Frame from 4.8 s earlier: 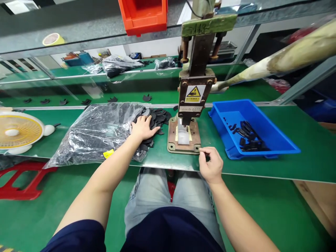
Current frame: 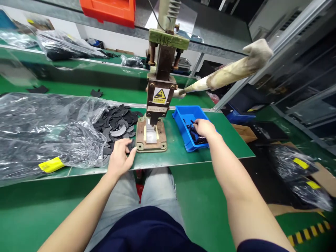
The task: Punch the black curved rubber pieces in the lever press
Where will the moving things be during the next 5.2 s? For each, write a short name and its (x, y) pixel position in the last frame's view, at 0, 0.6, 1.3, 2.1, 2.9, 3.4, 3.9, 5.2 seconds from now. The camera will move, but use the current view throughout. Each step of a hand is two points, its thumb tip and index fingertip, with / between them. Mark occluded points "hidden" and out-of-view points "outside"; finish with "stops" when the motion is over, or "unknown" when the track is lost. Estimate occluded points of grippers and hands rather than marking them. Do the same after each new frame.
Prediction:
tape-wrapped press lever: (220, 77) (220, 77) (220, 77) (220, 77) (210, 95) (186, 121) stops
black curved rubber piece: (131, 145) (128, 145) (128, 145) (128, 145) (128, 145) (128, 145) (129, 143) (148, 127)
small black plastic clip: (193, 125) (155, 157) (151, 162) (142, 131) (151, 128) stops
left hand: (135, 148)/(132, 142) (152, 159)/(161, 154) (147, 166)/(152, 160) (144, 132)/(141, 127) (147, 129)/(149, 129) (128, 132)/(128, 130) (132, 148)/(127, 142) (151, 127)/(143, 127)
right hand: (192, 124)/(195, 124) (156, 158)/(157, 165) (155, 164)/(151, 159) (172, 149)/(169, 140) (214, 90)/(206, 94) (182, 141)/(185, 145) (181, 142)/(185, 145) (184, 143)/(185, 146)

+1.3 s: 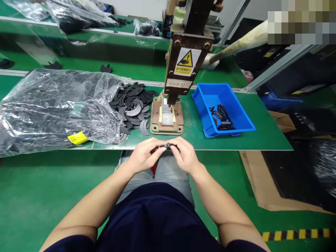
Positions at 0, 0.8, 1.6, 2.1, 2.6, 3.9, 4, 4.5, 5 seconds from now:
tape-wrapped press lever: (255, 37) (255, 37) (268, 53) (218, 99) (218, 98) (220, 98) stops
black curved rubber piece: (144, 127) (144, 127) (144, 127) (144, 127) (145, 125) (165, 109) stops
small black plastic clip: (168, 146) (159, 112) (169, 109) stops
left hand: (164, 150)/(169, 144) (161, 114)/(158, 108) (164, 111)/(166, 111) (143, 113)/(144, 111) (148, 130)/(143, 123) (168, 108)/(160, 109) (169, 109)/(161, 108) (160, 104)/(158, 104) (137, 117)/(134, 108)
right hand: (172, 148)/(167, 143) (193, 134)/(190, 124) (325, 18)/(281, 44) (212, 125)/(215, 131) (211, 126)/(215, 131) (215, 127)/(214, 132) (216, 127)/(214, 132) (209, 127)/(215, 130) (209, 126)/(215, 129)

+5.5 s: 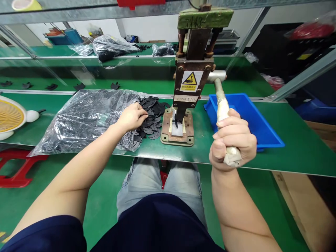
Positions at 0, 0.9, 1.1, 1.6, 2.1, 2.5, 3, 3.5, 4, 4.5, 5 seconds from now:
tape-wrapped press lever: (223, 111) (220, 110) (220, 111) (218, 109) (254, 61) (302, 28) stops
black curved rubber piece: (176, 122) (176, 122) (176, 122) (176, 122) (176, 120) (166, 121) (172, 135) (166, 131) (168, 132) (157, 111) (152, 85)
small black plastic clip: (179, 121) (179, 121) (179, 121) (179, 121) (177, 122) (171, 123) (177, 133) (175, 131) (177, 127) hidden hidden
black curved rubber piece: (144, 114) (168, 116) (169, 116) (168, 120) (168, 122) (155, 126) (158, 139) (160, 136) (165, 135) (156, 114) (152, 86)
left hand: (147, 115)/(147, 115) (173, 118)/(168, 119) (173, 119)/(167, 118) (176, 119)/(167, 119) (175, 117)/(169, 120) (166, 114)/(158, 119) (172, 127)/(164, 130) (167, 122)/(161, 122) (173, 122)/(164, 126) (161, 108)/(154, 112) (151, 80)/(150, 83)
right hand: (213, 140)/(219, 144) (213, 141)/(221, 143) (214, 140)/(222, 145) (216, 136)/(223, 144) (277, 69)/outside (183, 125)/(186, 117) (170, 134)/(172, 133) (173, 134)/(172, 130) (176, 132)/(175, 127) (195, 139)/(195, 131) (225, 152)/(222, 148)

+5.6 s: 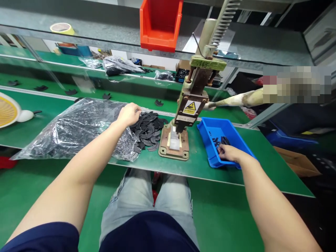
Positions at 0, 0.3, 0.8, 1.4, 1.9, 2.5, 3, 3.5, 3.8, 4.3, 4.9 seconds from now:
tape-wrapped press lever: (260, 97) (260, 97) (260, 97) (260, 97) (260, 97) (251, 104) (222, 131) (214, 133) (214, 132) (213, 133) (211, 135)
small black plastic clip: (219, 148) (222, 147) (193, 159) (176, 170) (172, 160) (176, 138) stops
black curved rubber piece: hidden hidden hidden hidden hidden hidden hidden (150, 146) (152, 148) (151, 160) (148, 163)
left hand: (142, 111)/(140, 113) (143, 122)/(142, 126) (171, 157)/(172, 150) (173, 175)/(175, 171) (171, 164)/(172, 158) (171, 137)/(172, 138) (172, 137)/(173, 138) (152, 148)/(148, 146) (152, 154)/(148, 151) (154, 171)/(150, 162) (141, 167)/(143, 164)
right hand: (216, 158)/(218, 153) (217, 147)/(221, 148) (192, 159)/(192, 156) (175, 173)/(175, 168) (183, 167)/(180, 162) (255, 110)/(249, 100) (216, 154)/(218, 160) (208, 158)/(211, 163) stops

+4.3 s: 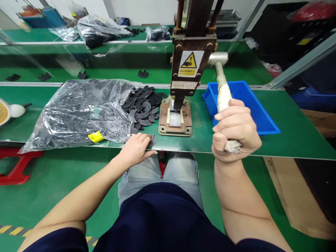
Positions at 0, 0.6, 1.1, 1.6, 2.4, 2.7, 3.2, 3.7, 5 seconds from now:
black curved rubber piece: (152, 140) (149, 144) (145, 142) (164, 157) hidden hidden (173, 161) (170, 109) (175, 112)
left hand: (156, 151)/(152, 143) (141, 148)/(143, 145) (142, 147)/(141, 144) (158, 159)/(161, 157) unknown
right hand: (212, 135)/(217, 138) (215, 136)/(219, 137) (220, 133)/(225, 140) (221, 134)/(228, 137) (219, 136)/(217, 131) (221, 138)/(218, 135) (218, 135)/(218, 137) stops

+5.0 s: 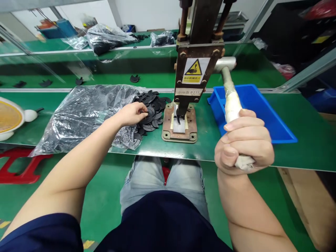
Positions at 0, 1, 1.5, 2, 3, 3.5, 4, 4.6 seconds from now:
tape-wrapped press lever: (233, 105) (234, 106) (226, 106) (226, 106) (225, 106) (224, 104) (263, 69) outside
small black plastic clip: (181, 117) (181, 117) (181, 117) (181, 117) (181, 117) (181, 117) (176, 118) (178, 142)
black curved rubber piece: (178, 117) (178, 117) (178, 117) (178, 117) (178, 117) (178, 117) (174, 117) (176, 140)
black curved rubber piece: hidden (139, 108) (170, 115) (171, 116) (172, 116) (172, 116) (168, 122) (165, 140)
left hand: (148, 116)/(147, 113) (140, 108)/(140, 107) (173, 115)/(168, 117) (176, 114)/(169, 116) (177, 116)/(170, 116) (176, 115)/(173, 116) (174, 114)/(165, 118) (174, 139)/(163, 141)

